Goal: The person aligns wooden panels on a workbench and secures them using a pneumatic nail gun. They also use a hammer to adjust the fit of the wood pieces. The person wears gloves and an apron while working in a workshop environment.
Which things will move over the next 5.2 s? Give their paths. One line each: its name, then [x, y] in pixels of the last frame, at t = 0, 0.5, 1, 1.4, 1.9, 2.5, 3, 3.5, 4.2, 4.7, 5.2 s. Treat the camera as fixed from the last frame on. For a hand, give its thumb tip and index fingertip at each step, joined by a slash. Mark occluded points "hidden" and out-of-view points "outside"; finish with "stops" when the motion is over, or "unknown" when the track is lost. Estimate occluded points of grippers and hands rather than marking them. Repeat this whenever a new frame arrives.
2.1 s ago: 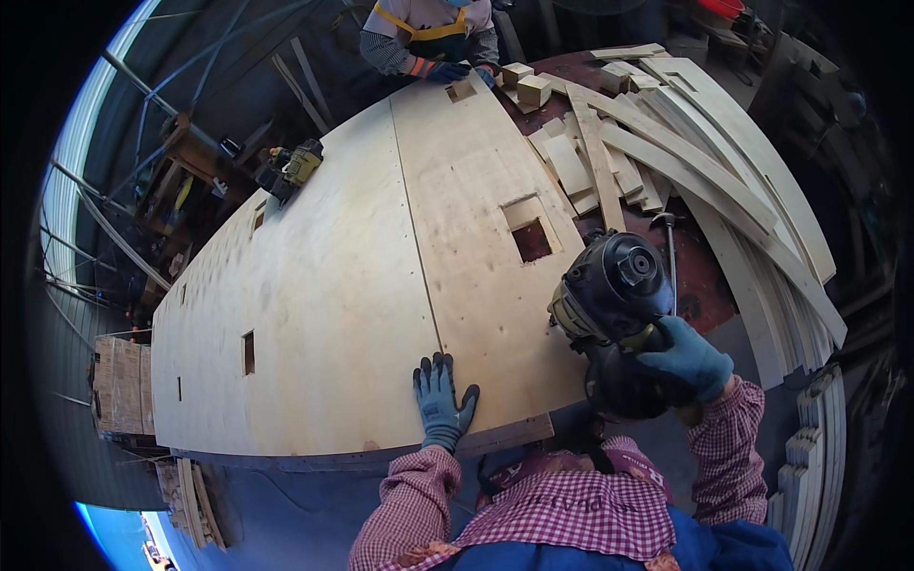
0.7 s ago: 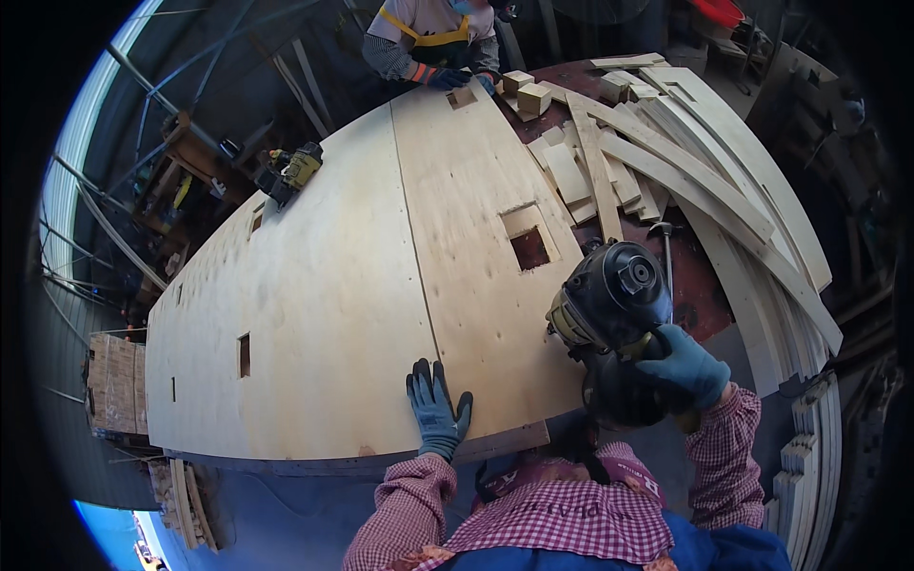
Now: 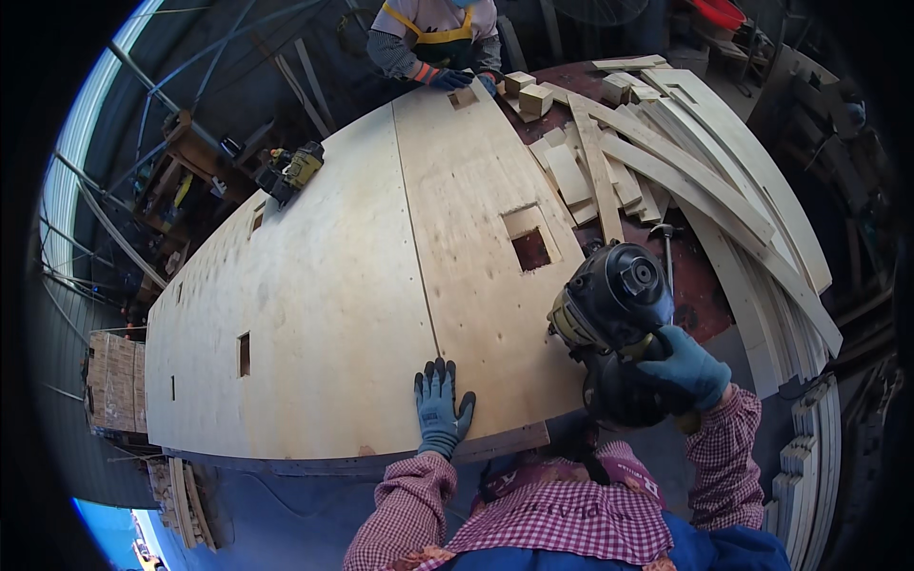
olive and black pneumatic nail gun: [614, 324] [615, 326] [614, 328] [611, 325] [615, 330] [615, 329] [604, 330] [593, 340] stops
right hand: [638, 371]/[627, 338] [636, 370]/[626, 338] [636, 372]/[625, 340] [635, 367]/[622, 334] [639, 355]/[637, 345] [633, 366]/[635, 352] [622, 381]/[611, 345] [614, 393]/[607, 352] [620, 392]/[610, 351] [623, 386]/[615, 343] [622, 388]/[613, 342]

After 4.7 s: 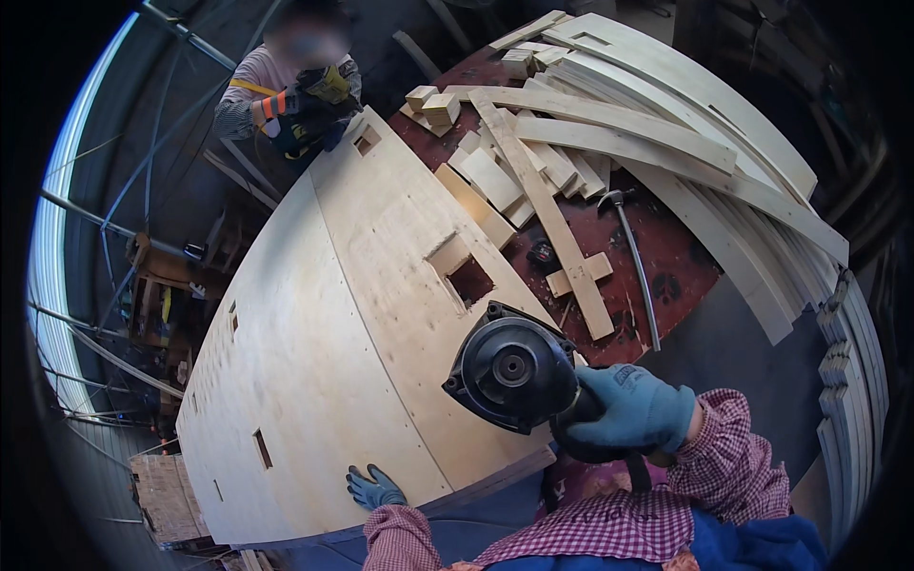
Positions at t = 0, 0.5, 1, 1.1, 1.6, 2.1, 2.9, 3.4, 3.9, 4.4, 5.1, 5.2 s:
olive and black pneumatic nail gun: [527, 380] [525, 383] [532, 379] [531, 378] [537, 374] [544, 365] [543, 364] [542, 364] [538, 366] [475, 433] [386, 359] [397, 380]
left hand: [370, 467]/[350, 469] [370, 468]/[350, 470] [371, 467]/[351, 469] [372, 467]/[351, 468] [372, 468]/[352, 469] [373, 467]/[353, 468] [374, 467]/[353, 468] [375, 467]/[354, 468] [376, 465]/[353, 467] [384, 459]/[360, 461] [382, 461]/[357, 462] [390, 463]/[361, 458]

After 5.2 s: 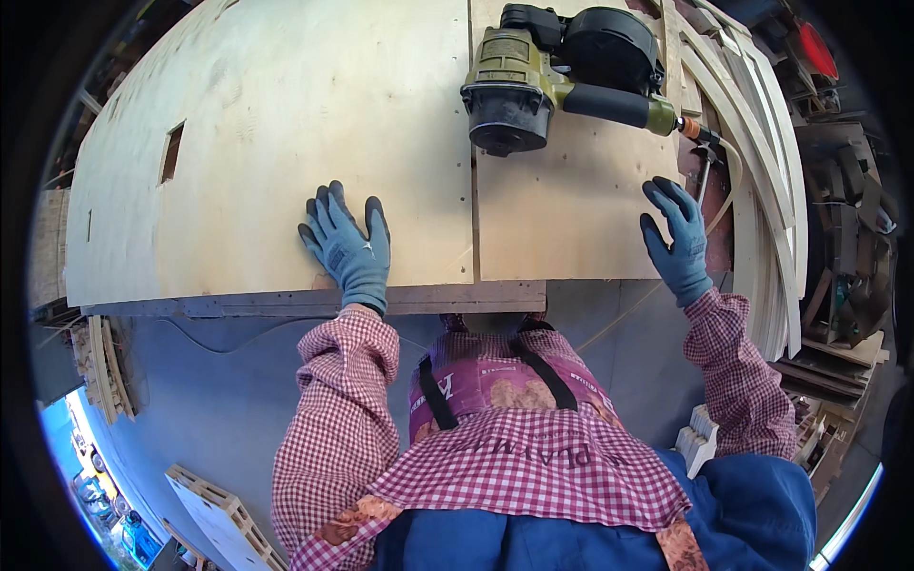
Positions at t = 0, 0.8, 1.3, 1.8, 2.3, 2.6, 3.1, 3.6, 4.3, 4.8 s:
narrow plywood panel with two square holes: [564, 111] [570, 131] [571, 138] [585, 130] [570, 158] [557, 175] [563, 171] [562, 165] [534, 165] [617, 158]
left hand: [380, 210]/[340, 185] [484, 282]/[481, 203] [480, 281]/[480, 204] [464, 267]/[473, 200] [476, 280]/[479, 197] [479, 279]/[474, 197] [484, 285]/[478, 202] [478, 282]/[476, 203] [454, 281]/[454, 201] [409, 275]/[425, 204]
right hand: [649, 212]/[654, 178] [648, 181]/[653, 187] [647, 181]/[653, 187] [643, 210]/[654, 198] [649, 218]/[659, 212] [650, 216]/[651, 217] [657, 225]/[645, 224] [655, 224]/[644, 222] [634, 218]/[624, 224] [652, 236]/[666, 225]

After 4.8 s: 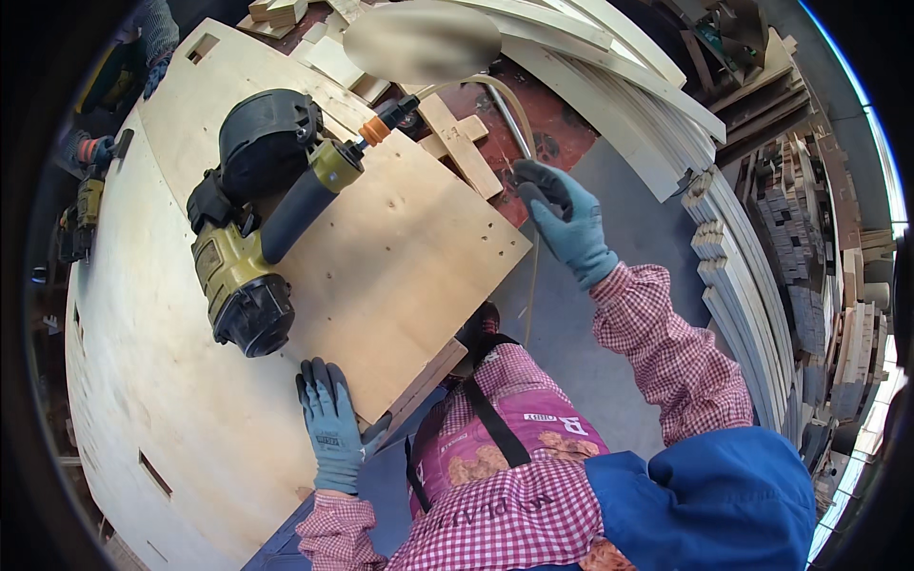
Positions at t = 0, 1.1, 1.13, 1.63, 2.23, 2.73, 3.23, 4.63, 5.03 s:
steel claw hammer: [511, 128] [700, 268] [713, 296] [559, 415] [496, 390] [478, 370] [556, 351] [699, 175] [664, 190]
left hand: [380, 414]/[331, 365] [420, 308]/[430, 262] [416, 306]/[426, 261] [395, 295]/[417, 259] [397, 301]/[416, 264] unknown
right hand: [528, 190]/[532, 163] [678, 310]/[673, 320] [676, 336]/[670, 345] [530, 442]/[492, 442] [457, 437]/[444, 423] [443, 416]/[446, 401] [543, 421]/[573, 388] [727, 202]/[697, 200] [698, 215]/[676, 220]

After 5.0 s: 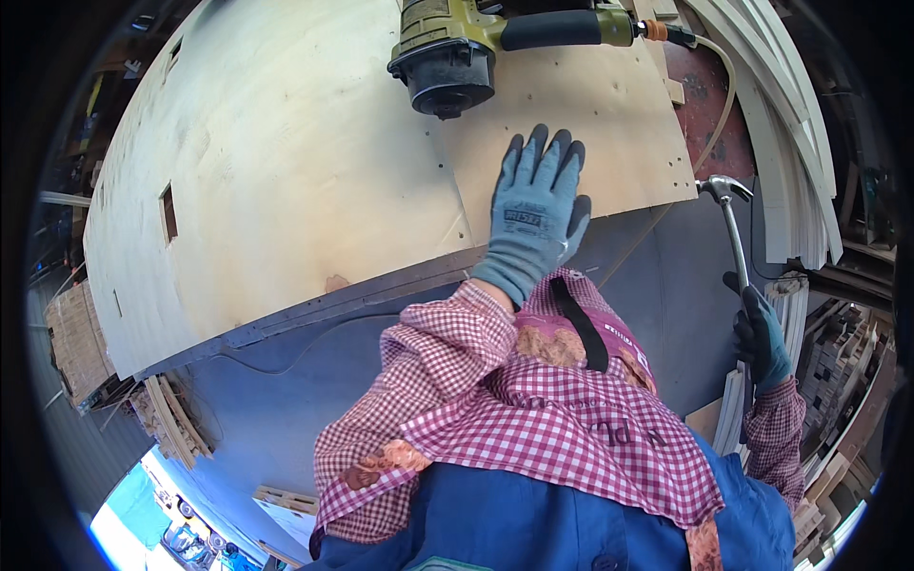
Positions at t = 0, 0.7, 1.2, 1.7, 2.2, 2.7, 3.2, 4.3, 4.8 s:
steel claw hammer: [735, 246] [772, 245] [749, 259] [751, 277] [723, 268] [682, 281] [692, 295] [726, 224] [768, 152]
left hand: [582, 202]/[579, 146] [587, 223]/[575, 146] [585, 218]/[574, 147] [579, 222]/[568, 148] [570, 223]/[565, 147] [570, 211]/[575, 150] [573, 214]/[573, 151] [578, 229]/[572, 155] [571, 231]/[547, 164]
right hand: [751, 286]/[731, 281] [782, 289]/[761, 271] [765, 302]/[745, 284] [757, 337]/[774, 306] [769, 275]/[750, 254] [764, 279]/[743, 265] [762, 303]/[747, 277] [741, 258]/[709, 268] [764, 180]/[759, 177]

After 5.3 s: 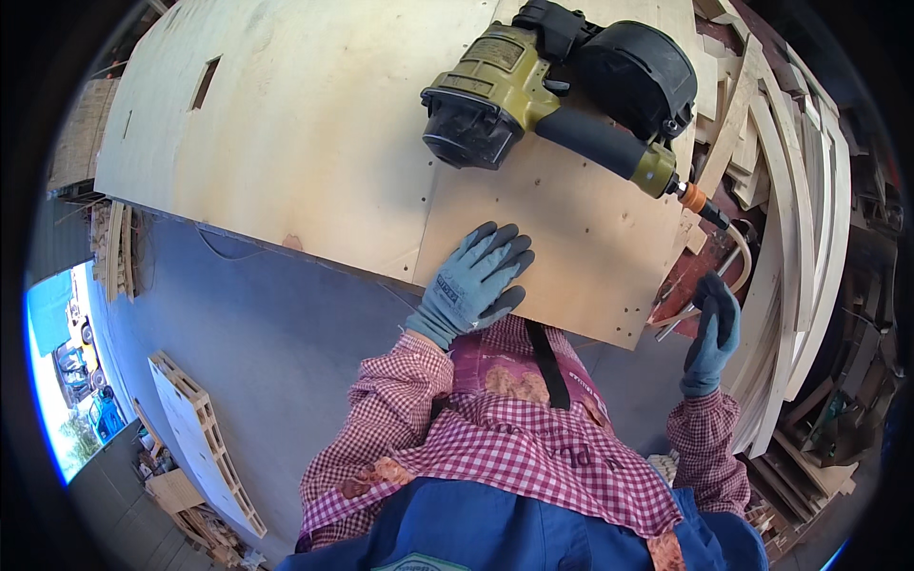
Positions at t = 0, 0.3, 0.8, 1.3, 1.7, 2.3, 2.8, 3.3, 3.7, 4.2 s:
olive and black pneumatic nail gun: [557, 93] [557, 93] [557, 93] [557, 93] [557, 93] [620, 264] [560, 456] [527, 486] [519, 473] [525, 455]
left hand: [519, 292]/[530, 254] [522, 287]/[534, 254] [440, 206]/[369, 130] unknown
right hand: [714, 307]/[718, 284] [641, 274]/[648, 259] [634, 276]/[650, 259] [641, 282]/[671, 262] [578, 154]/[573, 80] [616, 356]/[620, 325] [492, 514]/[503, 497] [463, 524]/[473, 515] [465, 517]/[480, 504] [466, 516]/[484, 499]

